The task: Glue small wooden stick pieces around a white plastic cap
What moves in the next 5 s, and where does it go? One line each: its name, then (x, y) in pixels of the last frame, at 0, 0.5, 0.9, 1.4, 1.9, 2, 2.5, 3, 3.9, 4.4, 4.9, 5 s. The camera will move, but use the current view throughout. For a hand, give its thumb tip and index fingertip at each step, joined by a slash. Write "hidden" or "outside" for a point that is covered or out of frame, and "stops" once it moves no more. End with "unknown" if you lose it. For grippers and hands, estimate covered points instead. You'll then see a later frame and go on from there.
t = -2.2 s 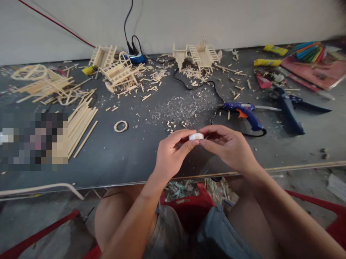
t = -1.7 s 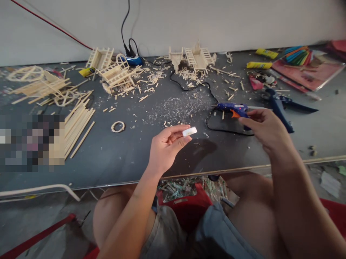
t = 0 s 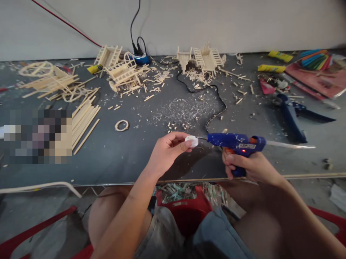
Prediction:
white plastic cap: (192, 142) (192, 142) (193, 142) (192, 141) (189, 152) (187, 157) (182, 161) (177, 152) (174, 131) (184, 127) stops
blue hot glue gun: (238, 145) (236, 145) (235, 146) (244, 138) (250, 116) (251, 116) (245, 116) stops
left hand: (193, 143)/(191, 139) (194, 144)/(191, 139) (194, 144)/(191, 140) (194, 144)/(192, 139) (191, 155)/(190, 151) (190, 160)/(188, 156) (186, 163)/(186, 162) (180, 152)/(180, 150) (174, 133)/(172, 129) (184, 128)/(181, 128) stops

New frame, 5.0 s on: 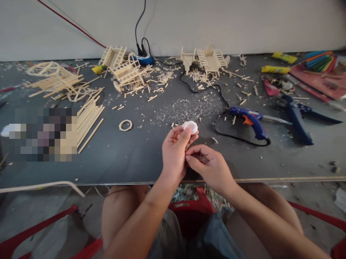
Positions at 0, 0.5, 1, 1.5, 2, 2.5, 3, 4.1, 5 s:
white plastic cap: (190, 127) (203, 136) (207, 140) (207, 140) (207, 139) (205, 142) (205, 146) (205, 149) (205, 150)
small wooden stick piece: hidden (213, 138) (212, 141) (211, 142) (211, 139) (208, 139) (208, 141) (209, 143) (208, 145)
left hand: (190, 128)/(186, 128) (205, 138)/(201, 134) (209, 144)/(207, 137) (209, 144)/(207, 137) (209, 144)/(203, 131) (204, 145)/(205, 137) (203, 146)/(206, 139) (203, 148)/(208, 142) (205, 149)/(209, 145)
right hand: (186, 158)/(184, 157) (215, 141)/(217, 140) (215, 142)/(218, 142) (214, 143)/(217, 143) (213, 142)/(215, 135) (210, 145)/(209, 138) (211, 145)/(210, 139) (211, 146)/(211, 141) (211, 146)/(212, 148)

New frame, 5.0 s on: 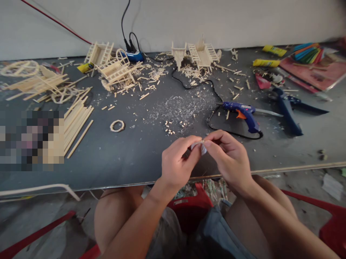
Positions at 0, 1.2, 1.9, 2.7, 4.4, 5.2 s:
white plastic cap: (199, 147) (196, 141) (197, 138) (191, 143) (185, 144) (186, 143)
blue hot glue gun: (242, 111) (242, 111) (242, 111) (242, 111) (244, 113) (246, 132)
left hand: (199, 146)/(202, 142) (196, 143)/(201, 136) (198, 141)/(199, 133) (190, 143)/(194, 138) (187, 144)/(187, 140) (189, 140)/(191, 147)
right hand: (205, 143)/(205, 145) (201, 143)/(198, 140) (201, 142)/(197, 137) (197, 148)/(199, 144) (247, 121)/(254, 117) (233, 143)/(231, 141)

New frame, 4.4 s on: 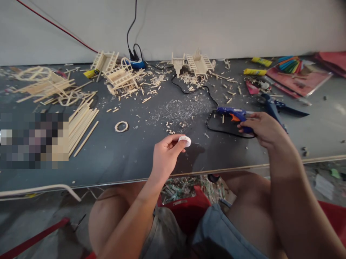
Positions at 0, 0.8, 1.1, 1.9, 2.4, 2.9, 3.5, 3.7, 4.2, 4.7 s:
white plastic cap: (185, 141) (186, 140) (185, 139) (185, 139) (183, 138) (162, 132) (160, 133) (161, 134) (177, 138) (192, 144)
blue hot glue gun: (236, 114) (236, 129) (226, 138) (224, 138) (239, 122) (233, 112) (236, 112) stops
small wooden stick piece: hidden hidden hidden hidden hidden hidden (172, 133) (174, 135) (193, 143) (202, 141)
left hand: (187, 141)/(186, 137) (189, 137)/(190, 143) (186, 136)/(189, 143) (186, 135)/(188, 144) (185, 135)/(187, 143) (163, 131)/(167, 137) (161, 130)/(164, 137) (163, 131)/(166, 138) (178, 135)/(178, 137) (193, 142)/(193, 141)
right hand: (239, 122)/(245, 118) (226, 139)/(225, 138) (211, 150)/(216, 153) (209, 150)/(216, 156) (229, 129)/(227, 130) (240, 115)/(238, 112) (176, 134)/(172, 132) (176, 135)/(175, 135) (193, 144)/(194, 142) (202, 143)/(204, 143)

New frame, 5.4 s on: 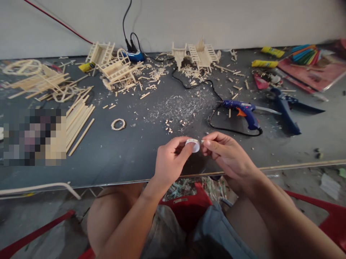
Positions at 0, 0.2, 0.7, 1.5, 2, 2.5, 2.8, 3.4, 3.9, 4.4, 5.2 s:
left hand: (193, 143)/(193, 142) (191, 139)/(191, 140) (193, 140)/(195, 142) (194, 141)/(194, 142) (196, 144)/(197, 142) (196, 145)/(197, 143) (196, 145)/(196, 143) (196, 145)/(197, 144) (196, 148)/(196, 134) (195, 149)/(199, 141) (195, 148)/(200, 144)

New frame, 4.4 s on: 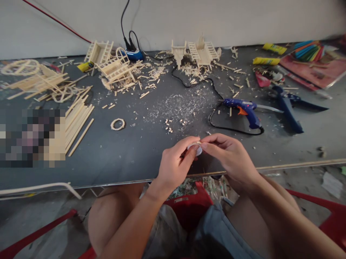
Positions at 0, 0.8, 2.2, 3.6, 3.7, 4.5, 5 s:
white plastic cap: (196, 149) (196, 150) (196, 151) (194, 143) (195, 143) (188, 144) (190, 148)
left hand: (195, 149)/(199, 140) (196, 148)/(200, 144) (195, 148)/(199, 142) (195, 147)/(199, 138) (195, 147)/(199, 137) (189, 143)/(190, 139) (191, 149)/(192, 143)
right hand: (202, 144)/(199, 145) (202, 145)/(201, 147) (201, 145)/(200, 146) (199, 145)/(196, 141) (199, 145)/(197, 140) (257, 110)/(257, 106) (244, 118)/(249, 115)

